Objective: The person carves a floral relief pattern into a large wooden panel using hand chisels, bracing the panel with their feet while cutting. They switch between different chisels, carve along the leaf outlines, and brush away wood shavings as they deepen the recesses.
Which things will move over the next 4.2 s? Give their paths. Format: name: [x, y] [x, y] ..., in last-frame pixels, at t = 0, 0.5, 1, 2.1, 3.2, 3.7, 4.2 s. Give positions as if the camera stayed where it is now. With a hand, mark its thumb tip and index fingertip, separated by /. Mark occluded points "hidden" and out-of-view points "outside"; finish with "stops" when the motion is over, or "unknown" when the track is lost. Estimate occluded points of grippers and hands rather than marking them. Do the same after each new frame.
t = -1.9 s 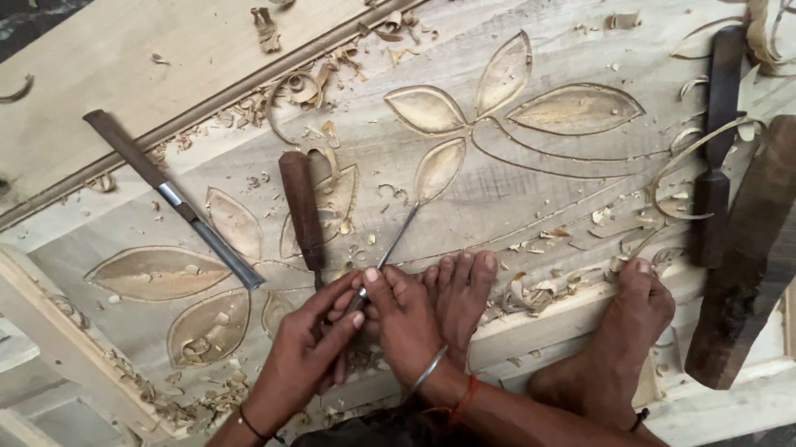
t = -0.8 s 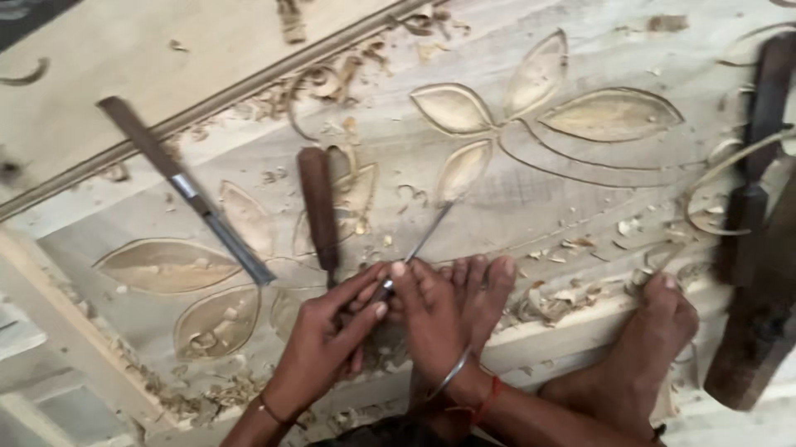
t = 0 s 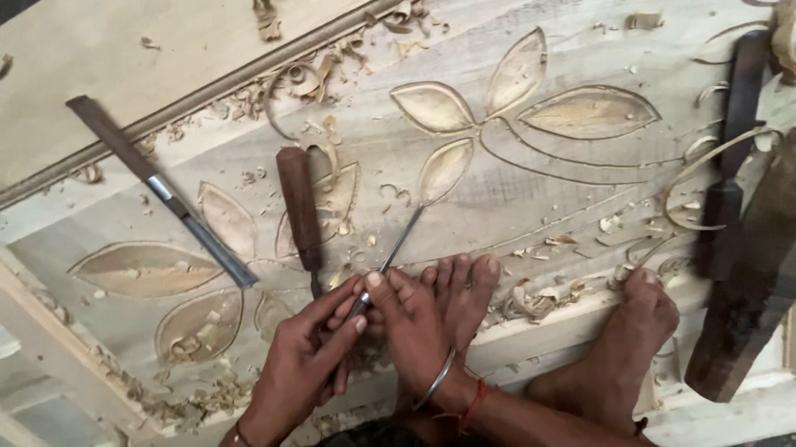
narrow chisel with dark wooden handle and metal ferrule: [366, 297] [371, 290] [370, 295] [380, 292] [388, 285] stops
left hand: [358, 326]/[359, 282] [361, 315]/[363, 273] [363, 324]/[365, 277] [373, 321]/[373, 279] [380, 315]/[381, 270] [381, 318]/[380, 273] [387, 311]/[387, 272]
right hand: [373, 275]/[356, 290] [379, 267]/[359, 280] [378, 275]/[358, 289] [390, 275]/[376, 285] [394, 268]/[379, 280] [392, 271]/[380, 288] [401, 264]/[386, 275]

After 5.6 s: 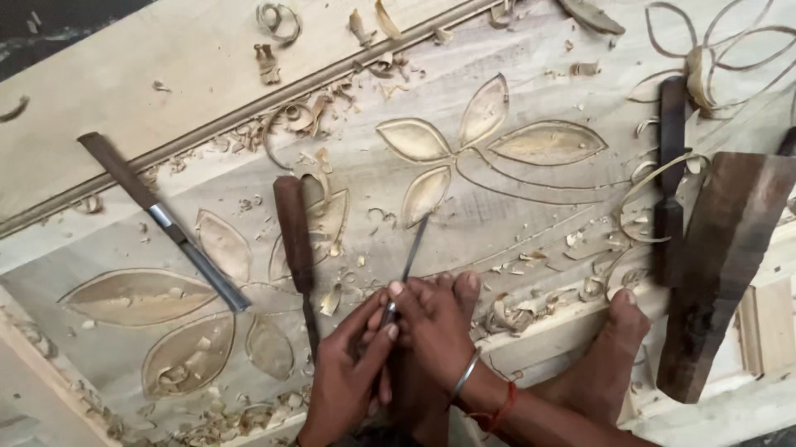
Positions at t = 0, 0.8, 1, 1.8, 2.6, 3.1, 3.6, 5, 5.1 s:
narrow chisel with dark wooden handle and metal ferrule: [392, 307] [388, 307] [391, 305] [394, 311] [399, 312] [402, 311] [407, 308] stops
left hand: [392, 325]/[390, 288] [384, 335]/[381, 296] [389, 329]/[387, 289] [394, 336]/[387, 295] [397, 340]/[391, 300] [403, 331]/[398, 294] [408, 336]/[403, 301] [418, 265]/[414, 257] [427, 247]/[417, 251]
right hand: [394, 282]/[388, 301] [390, 288]/[378, 306] [397, 283]/[384, 303] [398, 288]/[387, 305] [397, 293]/[387, 315] [404, 282]/[394, 305] [409, 288]/[398, 314] [423, 284]/[402, 302] [420, 284]/[403, 305]

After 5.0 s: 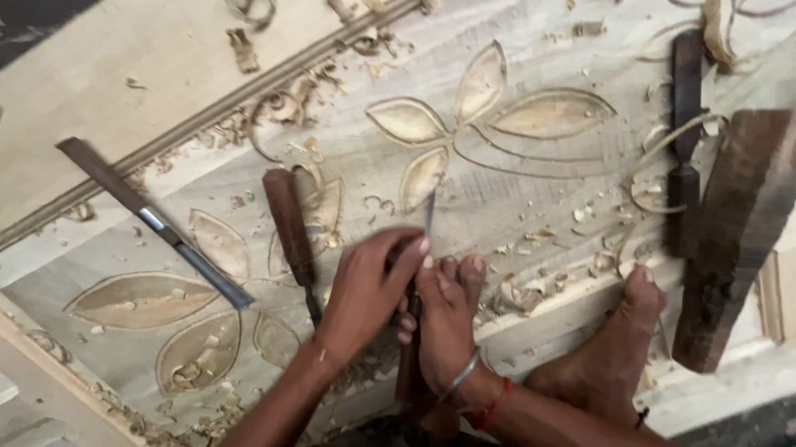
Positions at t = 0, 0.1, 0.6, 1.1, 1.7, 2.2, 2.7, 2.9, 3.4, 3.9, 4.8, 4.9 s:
narrow chisel with dark wooden handle and metal ferrule: [419, 286] [417, 287] [413, 293] [411, 290] [419, 286] [424, 288] [425, 283] [427, 283] [432, 279] [434, 279] [456, 281] [456, 280]
left hand: [421, 246]/[417, 239] [429, 228]/[419, 232] [431, 225]/[415, 238] [435, 219]/[417, 232] [440, 214]/[425, 226] [448, 210]/[429, 228] [442, 212]/[429, 226] [442, 213]/[427, 228] [444, 206]/[431, 220] [449, 200]/[433, 216] [454, 200]/[441, 218] [453, 204]/[441, 224]
right hand: [428, 265]/[408, 285] [425, 266]/[409, 288] [423, 272]/[413, 291] [427, 266]/[414, 287] [431, 260]/[424, 285] [442, 259]/[436, 287] [437, 257]/[429, 286] [439, 257]/[432, 287] [439, 251]/[434, 284] [444, 243]/[437, 280] [453, 247]/[454, 284] [454, 247]/[454, 283]

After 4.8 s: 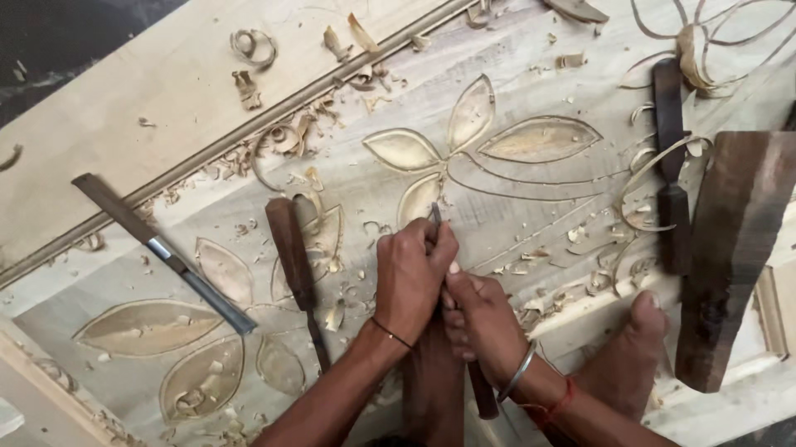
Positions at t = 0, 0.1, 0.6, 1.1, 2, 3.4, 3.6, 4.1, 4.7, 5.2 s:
narrow chisel with dark wooden handle and metal ferrule: [455, 302] [456, 301] [455, 300] [451, 301] [466, 291] [481, 291] [481, 287] [480, 277] [488, 278] [488, 264]
left hand: [451, 222]/[439, 239] [450, 225]/[440, 245] [449, 218]/[439, 234] [451, 210]/[439, 234] [455, 209]/[444, 232] [462, 207]/[450, 232] [466, 204]/[454, 226] [463, 200]/[453, 223] [463, 202]/[453, 229] [466, 190]/[458, 228]
right hand: [452, 267]/[454, 304] [453, 267]/[454, 303] [452, 264]/[454, 302] [449, 258]/[449, 295] [462, 258]/[466, 297] [474, 252]/[486, 292] [477, 250]/[486, 292] [473, 249]/[481, 285] [478, 248]/[492, 288] [479, 236]/[492, 277]

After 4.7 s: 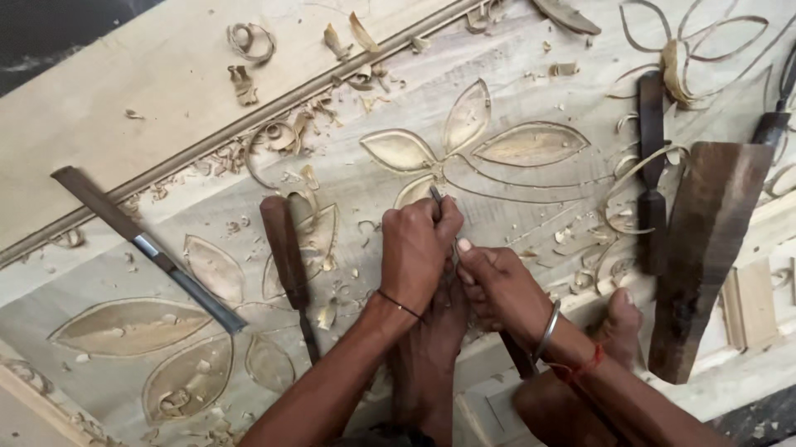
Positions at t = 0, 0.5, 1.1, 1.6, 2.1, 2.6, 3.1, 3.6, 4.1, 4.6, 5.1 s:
narrow chisel with dark wooden handle and metal ferrule: [474, 276] [475, 262] [556, 213] [672, 216] outside [767, 160] [670, 61] [593, 34] [579, 11] [599, 2] [414, 108]
left hand: [452, 200]/[441, 227] [455, 189]/[446, 226] [440, 206]/[443, 156] [483, 207]/[494, 145] [541, 204]/[561, 163] [468, 212]/[466, 151] [452, 235]/[441, 180] [446, 217]/[429, 158] [415, 140]/[398, 97] [532, 39]/outside [437, 129]/[448, 103]
right hand: [464, 246]/[477, 285] [466, 234]/[477, 274] [558, 173]/[550, 219] [672, 179]/[648, 223] outside [759, 204]/[767, 164] [504, 287]/[510, 284] [509, 283]/[510, 282] [526, 267]/[528, 269] [534, 269]/[533, 280] [533, 270]/[539, 263]

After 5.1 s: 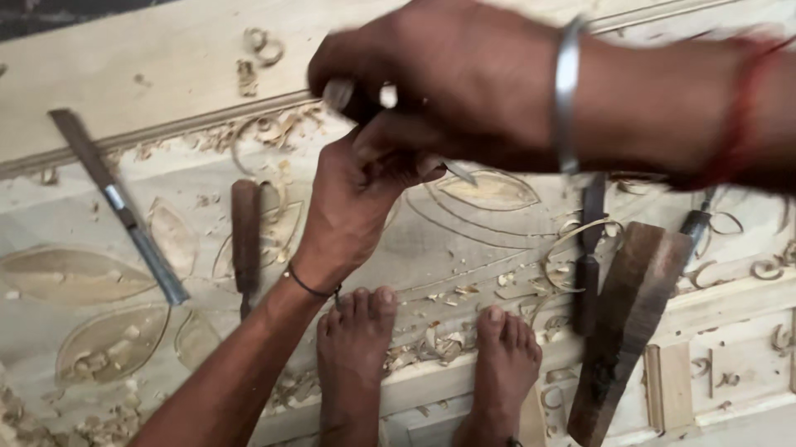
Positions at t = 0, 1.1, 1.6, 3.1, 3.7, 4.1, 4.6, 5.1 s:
narrow chisel with dark wooden handle and metal ferrule: [404, 147] [374, 189] hidden [533, 31] [603, 132] [613, 178] [632, 180] [645, 184]
left hand: [414, 164]/[427, 145] [373, 187]/[385, 184] [369, 227]/[352, 203] [564, 40]/outside [698, 131]/[659, 135] [676, 192]/[647, 199] [685, 194]/[640, 198] [683, 195]/[637, 190]
right hand: [487, 320]/[494, 316] [507, 314]/[495, 335] [514, 319]/[501, 340] [699, 61]/[677, 25] [451, 331]/[456, 327] [463, 353]/[463, 358] [470, 359]/[476, 347] [478, 357]/[482, 360]

